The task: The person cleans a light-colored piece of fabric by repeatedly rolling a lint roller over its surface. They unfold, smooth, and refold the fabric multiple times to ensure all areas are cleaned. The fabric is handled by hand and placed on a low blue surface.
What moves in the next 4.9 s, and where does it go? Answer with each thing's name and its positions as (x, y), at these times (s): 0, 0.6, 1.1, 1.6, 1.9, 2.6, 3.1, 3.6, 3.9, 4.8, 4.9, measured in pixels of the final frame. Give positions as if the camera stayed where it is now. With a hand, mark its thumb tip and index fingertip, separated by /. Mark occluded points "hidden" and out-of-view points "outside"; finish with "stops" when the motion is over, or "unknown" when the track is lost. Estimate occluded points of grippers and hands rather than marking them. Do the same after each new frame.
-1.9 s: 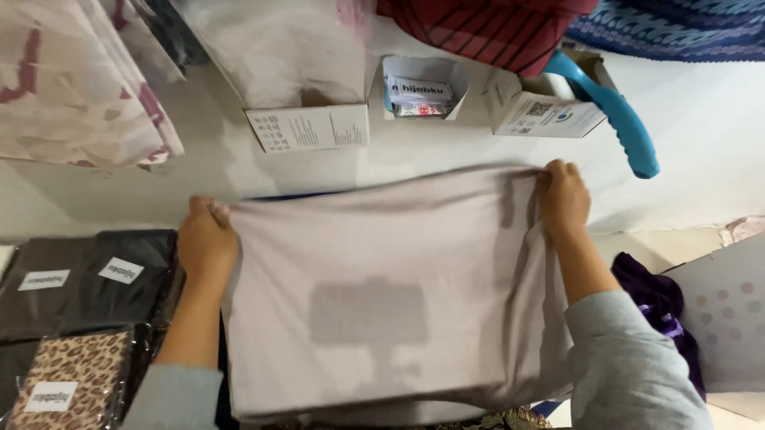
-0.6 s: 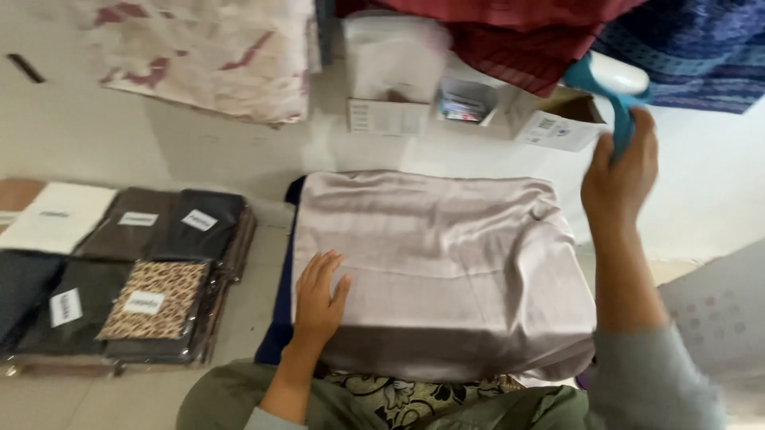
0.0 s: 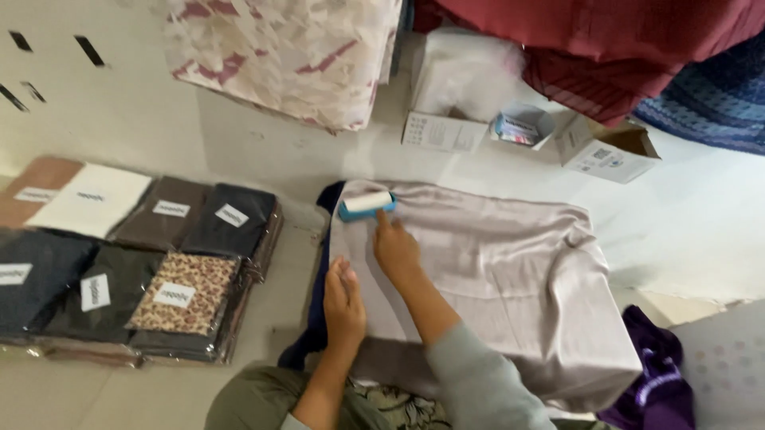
pale pink-beige satin fabric: (478, 284) (478, 284) (478, 284) (478, 284) (478, 284) (478, 284) (478, 284) (478, 284) (478, 284) (460, 294) (463, 293)
blue lint roller: (373, 210) (455, 332) (433, 210) (508, 297) (483, 204) (537, 297) (544, 212) (654, 153) (669, 157) stops
left hand: (350, 274)/(341, 258) (370, 272)/(358, 259) (390, 291)/(378, 267) (389, 294)/(374, 270) (389, 292)/(374, 268) (384, 292)/(369, 268) (380, 294)/(369, 268) (368, 284)/(358, 265) (335, 278)/(331, 264) (334, 341)/(321, 347) (323, 335)/(309, 329)
right hand: (380, 233)/(381, 214) (465, 375)/(467, 340) (434, 235)/(439, 214) (512, 341)/(514, 312) (482, 226)/(485, 207) (533, 338)/(537, 310) (549, 246)/(551, 220) (673, 185)/(672, 175) (660, 330)/(655, 322) (626, 335)/(613, 331) (632, 345)/(623, 337)

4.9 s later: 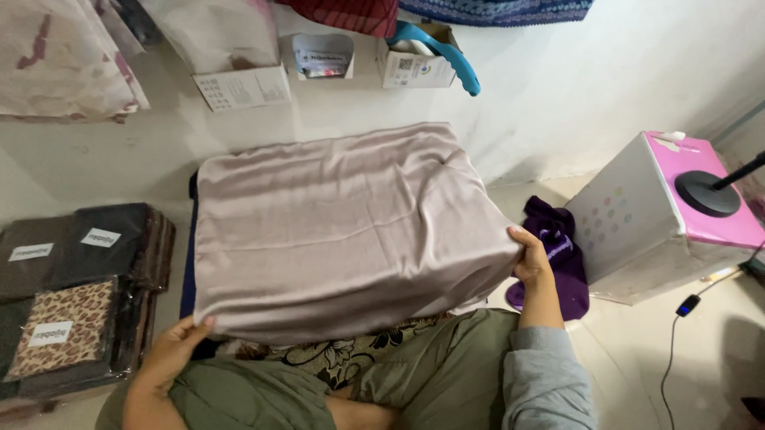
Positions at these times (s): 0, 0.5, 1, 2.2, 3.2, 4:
pale pink-beige satin fabric: (347, 234) (347, 237) (344, 225) (340, 212) stops
blue lint roller: (436, 50) (436, 50) (436, 50) (436, 50) (246, 200) (315, 228)
left hand: (213, 315)/(210, 314) (183, 304)/(188, 300) (147, 183)/(156, 192) (224, 230)/(217, 220) (222, 267)/(214, 263) (213, 269)/(204, 260)
right hand: (510, 231)/(506, 226) (503, 237)/(508, 218) (530, 141)/(527, 132) (540, 63)/(524, 69) (268, 220)/(262, 196) (341, 262)/(339, 236)

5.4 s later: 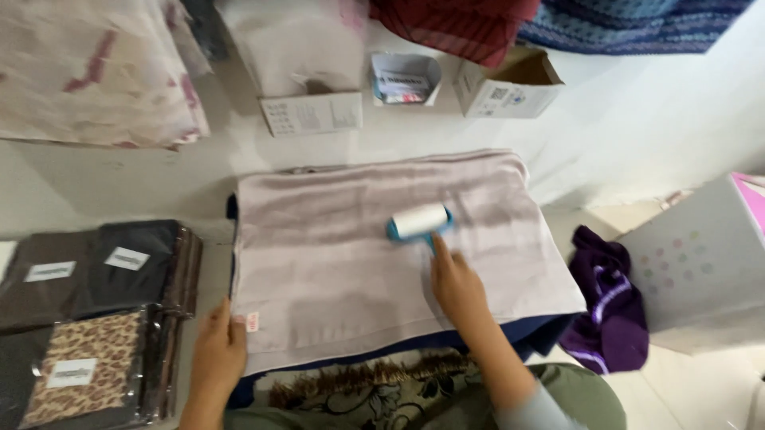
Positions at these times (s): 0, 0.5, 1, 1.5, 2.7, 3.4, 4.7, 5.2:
pale pink-beige satin fabric: (394, 257) (396, 255) (361, 264) (383, 260) (383, 260) (383, 260) (383, 260) (401, 253)
blue lint roller: (423, 228) (469, 305) (477, 306) (411, 210) (483, 231) (496, 222) (508, 89) (508, 89)
left hand: (237, 320)/(225, 299) (250, 274)/(230, 278) (117, 306)/(113, 307) (375, 296)/(365, 264) (385, 312)/(375, 279) (383, 310)/(371, 276) (373, 307)/(366, 273) (373, 312)/(364, 278)
right hand: (432, 265)/(435, 236) (486, 351)/(491, 318) (494, 356)/(500, 323) (415, 240)/(421, 214) (491, 266)/(495, 238) (509, 251)/(512, 227) (571, 257)/(568, 250) (546, 314)/(563, 314)

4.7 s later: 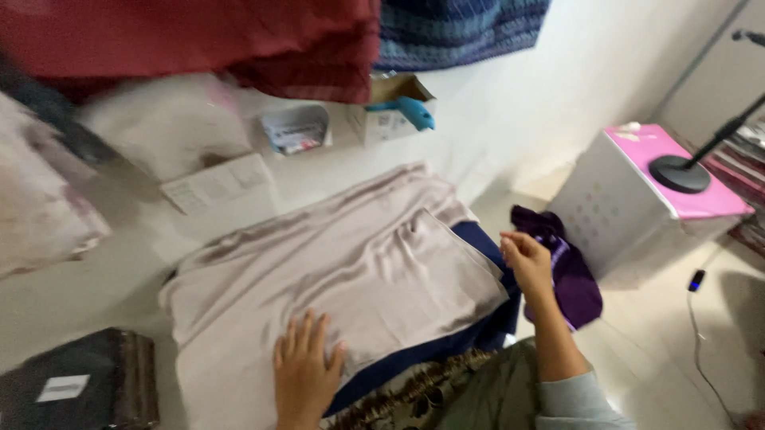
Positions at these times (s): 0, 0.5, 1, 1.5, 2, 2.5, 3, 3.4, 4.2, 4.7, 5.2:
pale pink-beige satin fabric: (329, 287) (345, 287) (337, 286) (332, 309) (328, 293) (327, 293) (330, 295) (331, 299) (332, 312) (342, 260) (341, 263)
left hand: (343, 347)/(326, 316) (343, 352)/(326, 321) (343, 351)/(325, 321) (186, 392)/(169, 379) (180, 422)/outside outside outside outside (99, 425)/(77, 399) (378, 281)/(367, 263) (381, 285)/(362, 266)
right hand: (505, 240)/(501, 234) (502, 298)/(516, 293) (493, 277)/(492, 276) (499, 284)/(490, 277) (515, 257)/(510, 259) (513, 259)/(507, 259) (516, 261)/(510, 259) (516, 261)/(511, 260) (500, 246)/(495, 248) (387, 289)/(376, 291) (383, 299)/(380, 286)

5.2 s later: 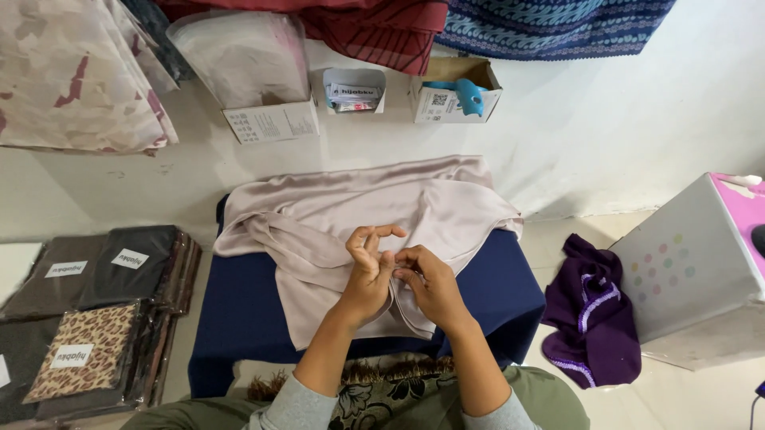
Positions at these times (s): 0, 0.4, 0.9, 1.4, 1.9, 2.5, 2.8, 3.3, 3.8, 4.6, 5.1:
pale pink-beige satin fabric: (365, 225) (365, 231) (380, 233) (383, 239) (386, 238) (396, 245) (395, 244) (395, 249) (388, 246) outside outside
left hand: (391, 254)/(379, 231) (376, 294)/(390, 237) (408, 297)/(375, 273) (385, 330)/(373, 314) (419, 288)/(413, 279) (414, 285)/(406, 290) (416, 291)/(409, 294) (429, 324)/(413, 313) (353, 348)/(340, 318) outside unknown
right hand: (393, 270)/(393, 258) (393, 277)/(386, 265) (412, 264)/(412, 269) (444, 260)/(439, 266) (428, 275)/(425, 273) (421, 293)/(418, 287) (416, 297)/(415, 295) (429, 285)/(428, 282) (528, 270)/(521, 276) (310, 319)/(304, 330) unknown

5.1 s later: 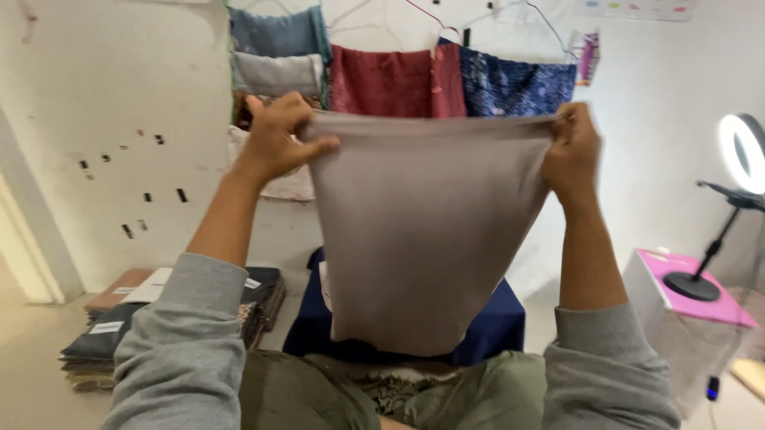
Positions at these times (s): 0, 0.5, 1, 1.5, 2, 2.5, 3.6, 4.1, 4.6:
pale pink-beige satin fabric: (421, 227) (413, 291) (392, 310) (405, 302) (418, 315) (422, 314) (418, 256) (402, 253) (388, 260)
left hand: (341, 143)/(300, 134) (352, 212)/(348, 203) (359, 310)/(339, 309) (385, 298)/(380, 296) (395, 314)/(381, 305) (416, 294)/(412, 291) (342, 190)/(325, 188) (325, 184)/(303, 178) (336, 192)/(332, 189)
right hand: (568, 126)/(558, 121) (502, 245)/(498, 232) (423, 331)/(419, 322) (406, 330)/(409, 330) (426, 345)/(428, 335) (412, 345)/(408, 332) (540, 184)/(534, 188) (526, 177)/(519, 180) (482, 192)/(476, 187)

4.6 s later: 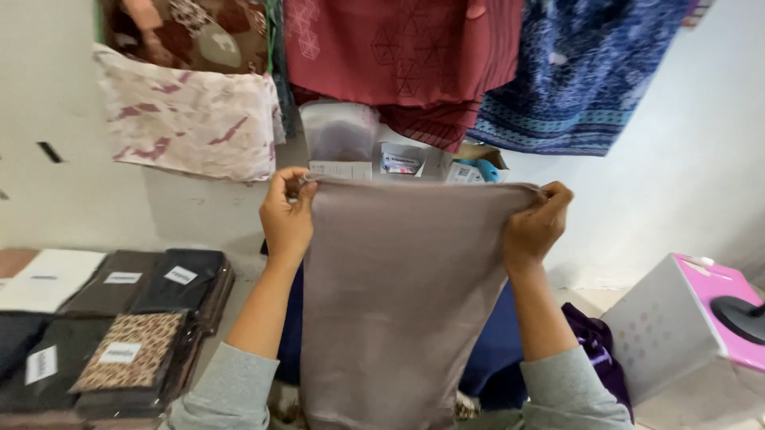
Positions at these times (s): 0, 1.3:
pale pink-beige satin fabric: (394, 293) (396, 313)
left hand: (312, 182)/(305, 175) (350, 317)/(335, 296)
right hand: (552, 199)/(544, 192) (522, 167)/(518, 161)

